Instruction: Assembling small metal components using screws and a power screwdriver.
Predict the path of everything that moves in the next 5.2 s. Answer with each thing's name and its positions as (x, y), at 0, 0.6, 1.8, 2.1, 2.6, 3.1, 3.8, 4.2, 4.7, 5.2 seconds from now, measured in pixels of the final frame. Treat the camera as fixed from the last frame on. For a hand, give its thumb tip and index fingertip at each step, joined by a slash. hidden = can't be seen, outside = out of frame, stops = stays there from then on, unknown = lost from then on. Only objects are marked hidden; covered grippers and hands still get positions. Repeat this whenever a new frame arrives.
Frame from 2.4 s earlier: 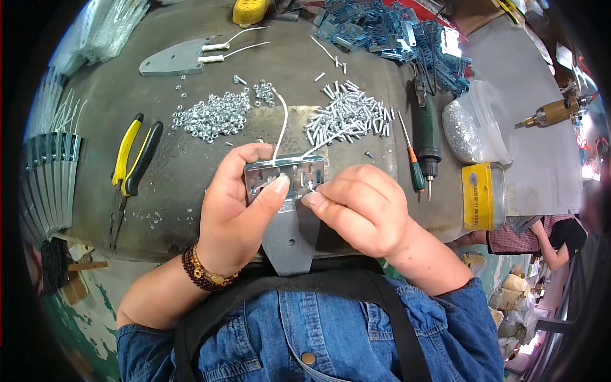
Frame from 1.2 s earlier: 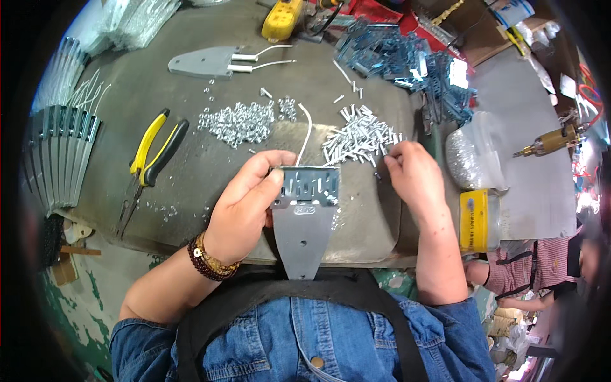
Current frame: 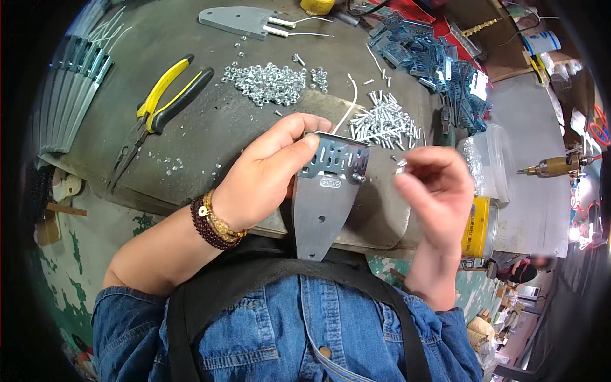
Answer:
grey wired plate with slotted bracket: (327, 189) (310, 216) (339, 189) (328, 190) (331, 191) (335, 190) (323, 191) (320, 191) (320, 192) (336, 191)
dark green power screwdriver: (447, 132) (447, 132) (470, 199) (486, 198) (479, 204) (442, 188) (434, 192) (432, 192) (432, 192) (431, 197)
left hand: (311, 139)/(330, 131) (309, 138)/(325, 130) (351, 206)/(348, 141) (336, 204)/(339, 137) (343, 203)/(346, 135) (339, 205)/(349, 140) (266, 112)/(266, 95) (269, 124)/(258, 119) (316, 171)/(313, 172) (336, 173)/(308, 182)
right hand: (392, 177)/(400, 164) (312, 191)/(314, 179) (461, 237)/(477, 152) (460, 260)/(481, 164) (506, 223)/(498, 180) (482, 194)/(474, 161) (474, 209)/(467, 163) (472, 207)/(463, 160) (470, 206)/(461, 167) (468, 214)/(461, 171)

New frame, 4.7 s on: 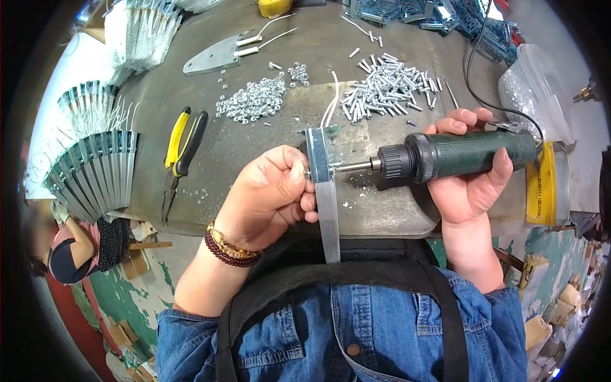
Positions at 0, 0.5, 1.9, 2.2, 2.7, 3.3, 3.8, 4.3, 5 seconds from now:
grey wired plate with slotted bracket: (324, 187) (328, 185) (320, 183) (322, 182) (327, 192) (329, 200) (324, 204) (319, 203) (318, 203)
yellow and black pliers: (180, 157) (180, 157) (216, 83) (290, 70) (135, 160) (178, 169) stops
dark green power screwdriver: (456, 156) (457, 163) (453, 158) (454, 160) (468, 174) (488, 197) (462, 170) (459, 173) (452, 174)
left hand: (300, 170)/(302, 171) (315, 168)/(300, 183) (277, 164)/outside (351, 260)/outside (158, 114)/(159, 51) (345, 224)/(326, 138) (344, 231)/(310, 142) (336, 230)/(303, 145) (338, 231)/(292, 137)
right hand: (515, 163)/(491, 112) (514, 177)/(493, 117) (509, 166)/(486, 108) (501, 173)/(486, 116) (505, 225)/(515, 128) (527, 253)/(546, 188) (497, 173)/(486, 127) (500, 178)/(489, 129) (486, 176)/(481, 144)

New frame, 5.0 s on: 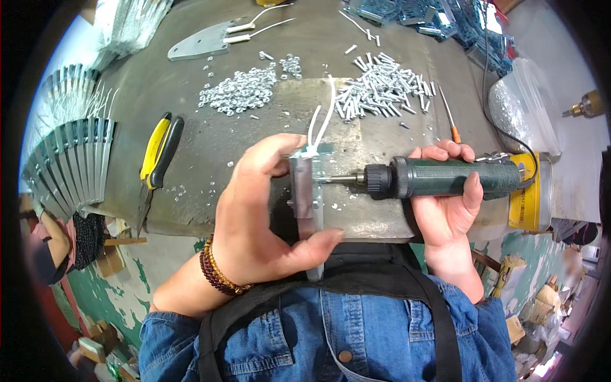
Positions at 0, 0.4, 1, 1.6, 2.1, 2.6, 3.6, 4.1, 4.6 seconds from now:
grey wired plate with slotted bracket: (308, 204) (299, 206) (282, 208) (296, 201) (308, 201) (318, 192) (334, 246) (329, 249) (321, 188)
yellow and black pliers: (157, 164) (157, 164) (157, 164) (157, 164) (173, 135) (177, 127) (182, 142) (164, 158) (147, 158)
dark green power screwdriver: (443, 179) (447, 177) (453, 175) (443, 174) (447, 178) (446, 174) (443, 170) (437, 167) (434, 167)
left hand: (328, 233)/(284, 132) (239, 110)/(239, 102) (279, 184)/(277, 160) (262, 187)/(269, 168) (173, 147)/(160, 131) (149, 105)/(221, 46) (207, 154)/(256, 50) (167, 164)/(215, 43) (138, 141)/(190, 54)

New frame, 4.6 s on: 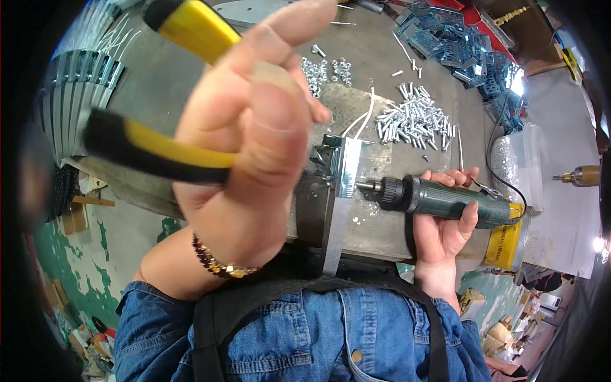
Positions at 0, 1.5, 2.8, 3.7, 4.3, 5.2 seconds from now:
grey wired plate with slotted bracket: (341, 199) (307, 190) hidden hidden hidden hidden
grey tapered plate with two white wires: (248, 11) (248, 11) (248, 11) (253, 13) outside (266, 208)
slotted metal bracket: hidden hidden (430, 203) (402, 209) (396, 204) (398, 209)
yellow and black pliers: (196, 119) (166, 107) stops
dark green power screwdriver: (444, 202) (483, 150) stops
left hand: (281, 97)/(288, 18) (245, 186)/(222, 111) unknown
right hand: (478, 210)/(476, 170) (480, 134)/(502, 113) (445, 222)/(456, 214) (402, 224)/(416, 216) (403, 216)/(414, 209) (450, 153)/(450, 144)

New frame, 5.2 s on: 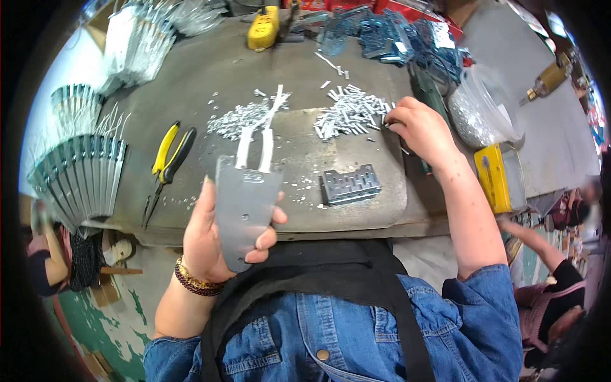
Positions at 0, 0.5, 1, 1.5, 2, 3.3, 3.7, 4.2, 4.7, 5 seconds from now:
grey tapered plate with two white wires: (245, 210) (217, 247) (201, 252) (166, 252) (167, 246) (180, 249) (188, 246) (199, 240) (208, 241) (210, 244)
yellow and black pliers: (168, 165) (168, 165) (168, 165) (168, 165) (176, 159) (199, 156) (199, 156) (199, 156) (199, 156) (209, 148)
small silver screw: hidden (272, 209) (212, 222) hidden hidden hidden hidden hidden hidden hidden
left hand: (206, 174)/(275, 186) (223, 250)/(212, 213) (203, 255)/(192, 228) (162, 250)/(156, 229) (160, 245)/(154, 225) (174, 257)/(172, 213) (186, 253)/(182, 211) (197, 246)/(199, 208) (206, 249)/(215, 214) (203, 250)/(220, 223)
right hand: (398, 127)/(395, 120) (279, 209)/(270, 195) (220, 230)/(212, 224) (188, 172)/(166, 161) (188, 179)/(181, 151) (189, 225)/(175, 210) (210, 216)/(190, 209) (205, 218)/(176, 209) (199, 177)/(189, 160) (227, 162)/(227, 143)

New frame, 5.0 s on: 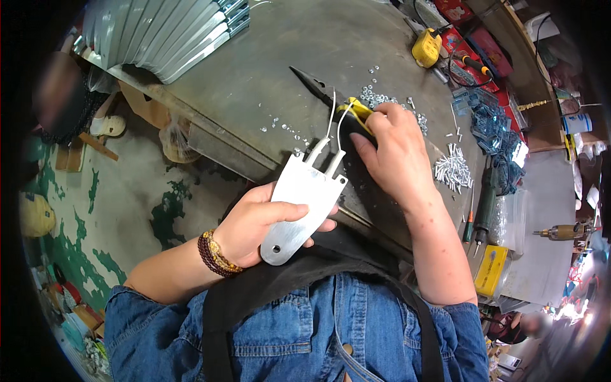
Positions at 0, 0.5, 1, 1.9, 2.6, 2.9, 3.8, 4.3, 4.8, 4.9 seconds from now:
grey tapered plate with two white wires: (301, 204) (295, 206) (308, 207) (397, 202) (441, 169) (470, 180) (426, 208) (427, 238) (416, 235) (413, 235)
slotted metal bracket: (437, 222) (437, 222) (437, 222) (437, 222) (421, 223) (426, 216) (412, 181) (425, 217) (421, 199) (419, 196)
yellow and black pliers: (348, 110) (355, 171) (402, 154) (411, 156) stops
left hand: (303, 210)/(322, 188) (302, 211)/(318, 192) (313, 217)/(315, 175) (402, 224)/(410, 156) (441, 159)/(446, 140) (462, 183)/(469, 147) (428, 210)/(421, 145) (456, 223)/(434, 204) (414, 162)/(438, 204) (406, 157)/(437, 199)
right hand: (361, 137)/(374, 122) (361, 204)/(383, 190) (403, 177)/(418, 165) (434, 212)/(453, 197) (434, 240)/(443, 231) (440, 226)/(441, 223) (467, 203)/(469, 198) (461, 199)/(461, 188) (457, 232)/(467, 225) (455, 234)/(465, 229)

